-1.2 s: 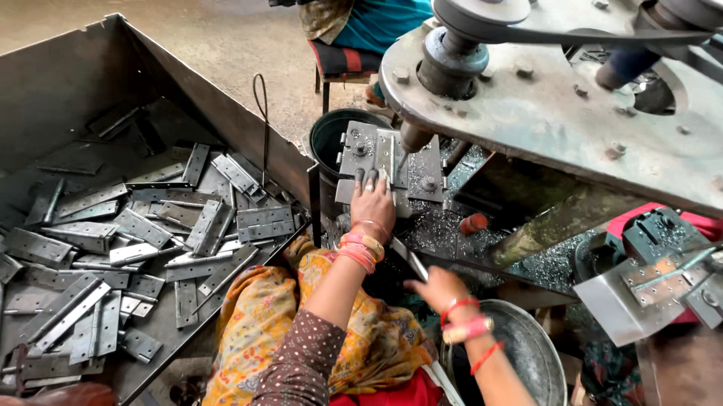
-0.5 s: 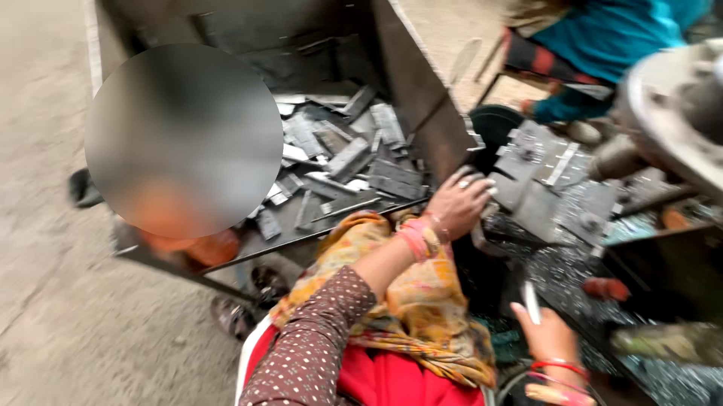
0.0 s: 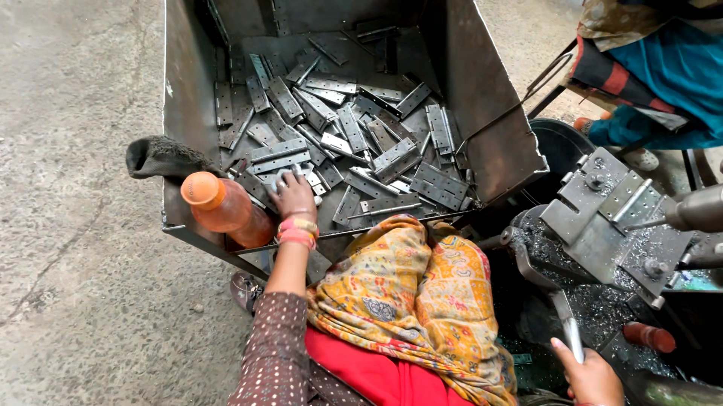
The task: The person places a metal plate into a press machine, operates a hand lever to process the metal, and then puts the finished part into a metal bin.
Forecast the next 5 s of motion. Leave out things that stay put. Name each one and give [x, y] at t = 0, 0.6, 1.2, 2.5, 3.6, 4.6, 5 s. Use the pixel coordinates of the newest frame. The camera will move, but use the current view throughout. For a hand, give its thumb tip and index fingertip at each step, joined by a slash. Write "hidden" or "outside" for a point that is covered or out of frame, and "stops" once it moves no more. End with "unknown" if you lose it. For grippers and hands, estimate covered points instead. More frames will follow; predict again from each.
metal hand lever: [569, 329] [550, 316] [555, 304] [552, 309] [544, 312] [589, 316] [589, 316]
steel hinge plate with holes: [296, 180] [470, 169] [582, 241] [595, 217] [607, 201] [594, 270] [595, 218]
left hand: [301, 182]/[296, 173] [459, 185]/[471, 171] [566, 269]/[564, 246] [570, 240]/[569, 224] [578, 231]/[578, 221] [566, 275]/[582, 264] [612, 242]/[621, 232]
right hand: [555, 344]/[566, 368] [536, 322]/[550, 340] [536, 316]/[555, 335] [536, 320]/[555, 340] [525, 325]/[546, 341] [621, 308]/[660, 321] [613, 308]/[652, 319]

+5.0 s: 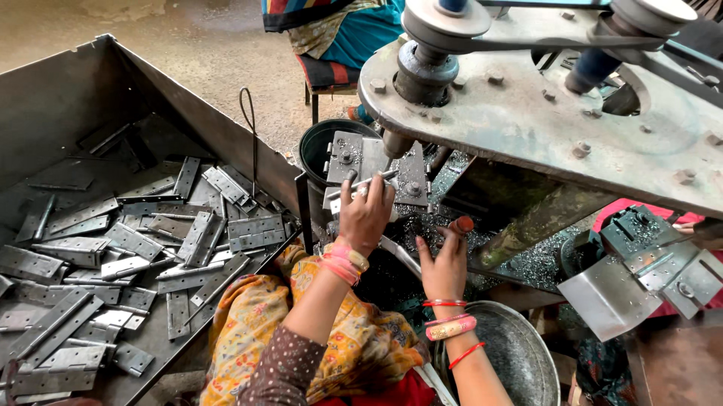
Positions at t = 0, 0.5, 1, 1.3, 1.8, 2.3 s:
metal hand lever: [408, 261] [408, 261] [408, 261] [408, 261] [402, 281] [402, 284]
steel hinge plate with holes: [361, 189] [377, 192] [380, 182] [380, 196] [377, 190] [378, 183]
left hand: [383, 198]/[383, 188] [382, 218]/[373, 208] [383, 199]/[375, 195] [379, 220]/[373, 211] [371, 220]/[369, 213] [376, 210]/[369, 202]
right hand: [418, 240]/[442, 229] [414, 246]/[432, 238] [403, 257]/[424, 243] [404, 259]/[425, 244] [398, 305]/[420, 288] [401, 304]/[420, 301]

